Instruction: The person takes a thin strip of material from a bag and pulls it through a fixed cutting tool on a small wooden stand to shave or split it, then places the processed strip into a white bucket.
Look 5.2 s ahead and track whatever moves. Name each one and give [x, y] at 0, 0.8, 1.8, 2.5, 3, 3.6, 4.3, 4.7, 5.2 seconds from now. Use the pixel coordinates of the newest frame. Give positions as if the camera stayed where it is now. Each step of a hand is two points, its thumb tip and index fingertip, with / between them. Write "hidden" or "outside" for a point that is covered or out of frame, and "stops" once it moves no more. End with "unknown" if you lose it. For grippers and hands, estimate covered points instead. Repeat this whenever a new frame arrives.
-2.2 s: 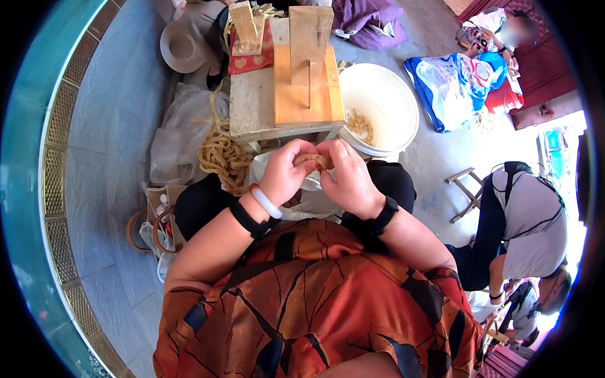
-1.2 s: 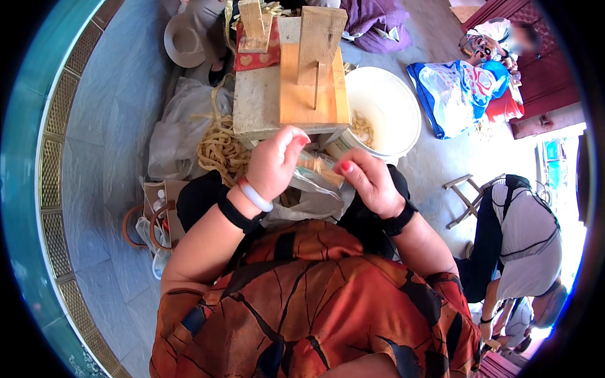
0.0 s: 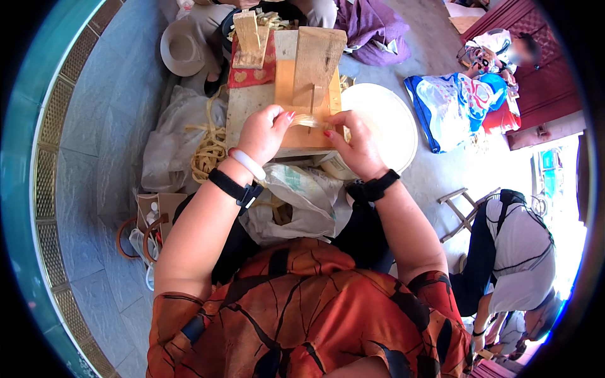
long pale yellow strip: [306, 121] [310, 169] [315, 186] [317, 185] [310, 177] [304, 125] [326, 186] [328, 206] [316, 182]
left hand: [292, 116]/[284, 121] [294, 176]/[298, 181] [313, 189]/[314, 178] [310, 174]/[316, 176] [300, 158]/[299, 158] [299, 121]/[291, 130] [315, 205]/[328, 195] [320, 202]/[330, 191] [317, 186]/[321, 180]
right hand: [332, 131]/[336, 122] [338, 177]/[332, 166] [326, 193]/[322, 179] [327, 193]/[332, 203] [335, 187]/[340, 182] [362, 125]/[364, 110] [329, 211]/[323, 204] [329, 189]/[325, 187] [330, 193]/[332, 185]

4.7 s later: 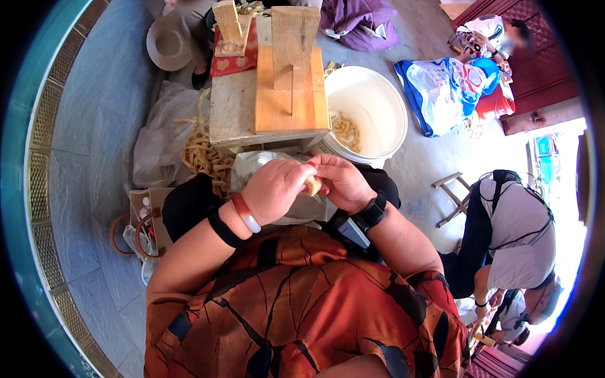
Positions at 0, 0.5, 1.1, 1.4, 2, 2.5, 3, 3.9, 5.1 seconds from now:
long pale yellow strip: [312, 185] [298, 161] [296, 164] [293, 158] [281, 106] [274, 144] [300, 195] [303, 166] [279, 96]
left hand: [304, 181]/[313, 169] [300, 164]/[303, 159] [284, 141]/[282, 144] [287, 140]/[286, 141] [274, 101]/[269, 109] [268, 161]/[276, 155] [301, 187]/[304, 185] [296, 167]/[302, 165] [272, 85]/[269, 92]
right hand: [313, 168]/[309, 167] [313, 171]/[314, 163] [314, 180]/[322, 186] [315, 167]/[321, 160] [343, 101]/[344, 88] [325, 175]/[310, 159] [309, 180]/[307, 174] [305, 178]/[309, 173] [326, 93]/[325, 86]

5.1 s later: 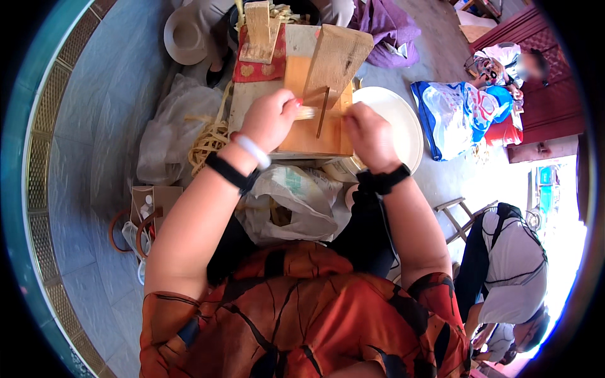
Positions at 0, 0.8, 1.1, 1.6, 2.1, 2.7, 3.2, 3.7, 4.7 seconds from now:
long pale yellow strip: [304, 112] [306, 180] [337, 196] [318, 201] [321, 197] [310, 194] [308, 172] [300, 119] [332, 204]
left hand: [298, 100]/[294, 106] [302, 193]/[316, 177] [324, 226]/[356, 194] [315, 209]/[322, 196] [318, 206]/[322, 198] [302, 169]/[305, 168] [299, 159]/[298, 161] [300, 114]/[295, 116] [329, 207]/[333, 197]
right hand: [352, 116]/[353, 109] [317, 229]/[311, 222] [335, 249]/[330, 247] [329, 188]/[327, 188] [335, 203]/[335, 197] [334, 207]/[340, 212] [332, 184]/[337, 178] [365, 128]/[368, 116] [341, 190]/[339, 188]

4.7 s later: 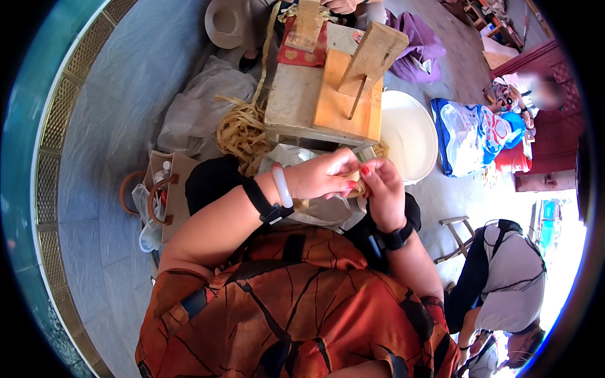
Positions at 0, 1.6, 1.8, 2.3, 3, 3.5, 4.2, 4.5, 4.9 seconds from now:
long pale yellow strip: [354, 181] [344, 136] [349, 113] [347, 147] [345, 177] [345, 165] [341, 173] [339, 149] [339, 99]
left hand: [352, 182]/[356, 175] [329, 126]/[325, 134] [335, 100]/[331, 110] [350, 137]/[352, 143] [342, 182]/[348, 173] [339, 170]/[347, 161] [339, 148]/[340, 147] [338, 133]/[336, 138] [334, 89]/[326, 91]
right hand: [364, 170]/[363, 168] [368, 145]/[371, 139] [377, 121]/[378, 117] [360, 156]/[356, 145] [356, 165]/[355, 163] [356, 169]/[359, 156] [348, 175]/[353, 169] [358, 159]/[365, 156] [381, 114]/[383, 114]

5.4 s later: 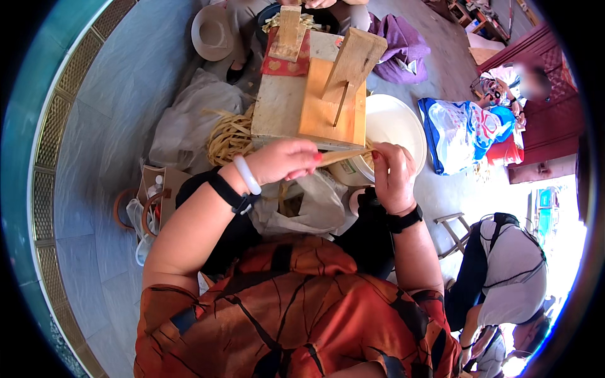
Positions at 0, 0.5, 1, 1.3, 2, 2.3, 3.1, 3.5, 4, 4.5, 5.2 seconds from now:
long pale yellow strip: [338, 156] [337, 192] [334, 167] [328, 167] [327, 163] [331, 137] [327, 153] [335, 172] [334, 181] [333, 168] [330, 176]
left hand: [317, 155]/[311, 165] [337, 190]/[340, 190] [332, 175]/[336, 169] [328, 170]/[334, 167] [330, 141]/[328, 144] [319, 121]/[317, 131] [309, 151]/[317, 158] [329, 183]/[338, 176] [326, 180]/[339, 166] [330, 173]/[335, 165] [322, 149]/[328, 147]
right hand: [373, 160]/[371, 150] [347, 180]/[346, 177] [348, 173]/[349, 164] [335, 183]/[336, 176] [340, 176]/[346, 171] [355, 144]/[358, 138] [362, 165]/[357, 153] [335, 187]/[332, 184] [342, 166]/[337, 167] [336, 181]/[343, 171] [343, 177]/[345, 170]

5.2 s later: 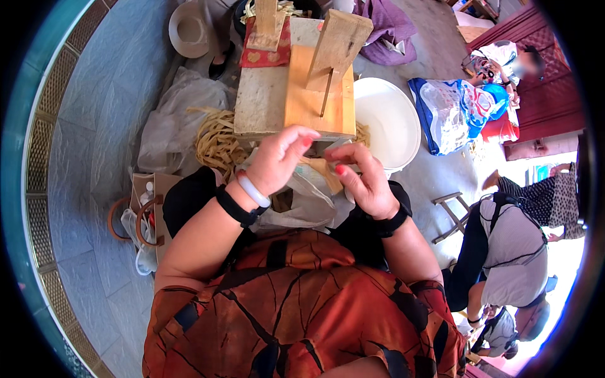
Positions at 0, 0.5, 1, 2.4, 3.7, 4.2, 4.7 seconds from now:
long pale yellow strip: [320, 168] [320, 128] [321, 119] [322, 162] [318, 159] [314, 158] [317, 147]
left hand: [309, 140]/[315, 137] [305, 123]/[302, 132] [307, 114]/[308, 123] [314, 167]/[321, 155] [315, 166]/[319, 157] [304, 130]/[304, 137] [308, 136]/[305, 142]
right hand: [334, 168]/[335, 160] [346, 135]/[348, 130] [367, 125]/[370, 98] [327, 161]/[323, 149] [326, 167]/[324, 168] [334, 169]/[335, 184] [338, 154]/[343, 148]

